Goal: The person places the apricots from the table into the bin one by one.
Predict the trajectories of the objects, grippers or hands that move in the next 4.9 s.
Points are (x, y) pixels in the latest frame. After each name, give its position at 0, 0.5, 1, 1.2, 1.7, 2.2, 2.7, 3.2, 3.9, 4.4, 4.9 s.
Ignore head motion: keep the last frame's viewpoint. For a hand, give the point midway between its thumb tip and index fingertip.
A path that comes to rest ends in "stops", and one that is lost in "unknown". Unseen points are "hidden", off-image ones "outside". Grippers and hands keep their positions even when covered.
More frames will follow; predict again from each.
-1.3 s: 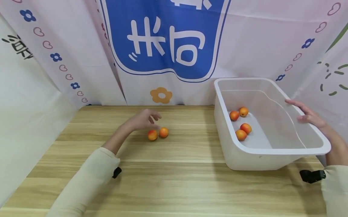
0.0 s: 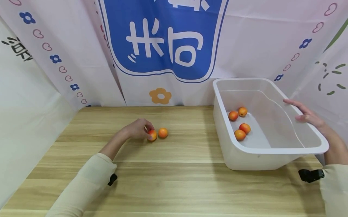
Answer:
red-orange apricot: (152, 135) (152, 133) (154, 123) (158, 120) (169, 115) (183, 109) (195, 103) (217, 98) (243, 100) (251, 109) (250, 108)
left hand: (149, 135) (149, 133) (151, 124) (155, 121) (165, 117) (179, 113) (194, 104) (218, 100) (242, 101) (249, 110) (249, 108)

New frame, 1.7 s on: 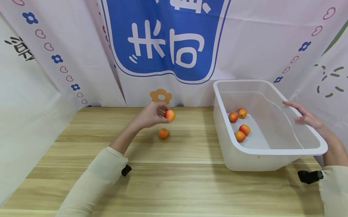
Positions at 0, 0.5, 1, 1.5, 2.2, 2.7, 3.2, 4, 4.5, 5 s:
red-orange apricot: (170, 116) (183, 110) (196, 103) (218, 99) (243, 101) (251, 110) (250, 109) (251, 115) (244, 118) (236, 122)
left hand: (166, 118) (179, 113) (195, 105) (219, 101) (242, 103) (249, 112) (249, 109) (250, 117) (241, 118) (238, 115)

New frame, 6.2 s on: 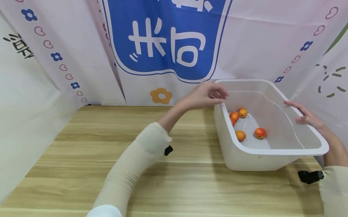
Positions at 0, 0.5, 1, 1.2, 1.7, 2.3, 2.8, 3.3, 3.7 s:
orange apricot: (164, 133) (164, 133) (164, 133) (164, 133) (164, 133) (164, 133) (164, 133) (167, 130) (186, 115)
left hand: (220, 99) (185, 106) (167, 117) (162, 123) (160, 129) (161, 132) (162, 133) (164, 130) (184, 115)

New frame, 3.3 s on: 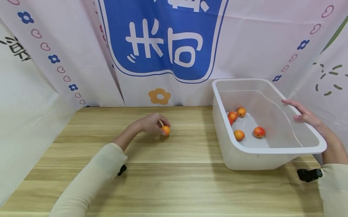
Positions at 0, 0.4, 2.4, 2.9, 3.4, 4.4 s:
orange apricot: (165, 130) (185, 115) (254, 111) (252, 115) (246, 118) (239, 120)
left hand: (163, 130) (182, 115) (252, 111) (249, 114) (244, 118) (245, 117)

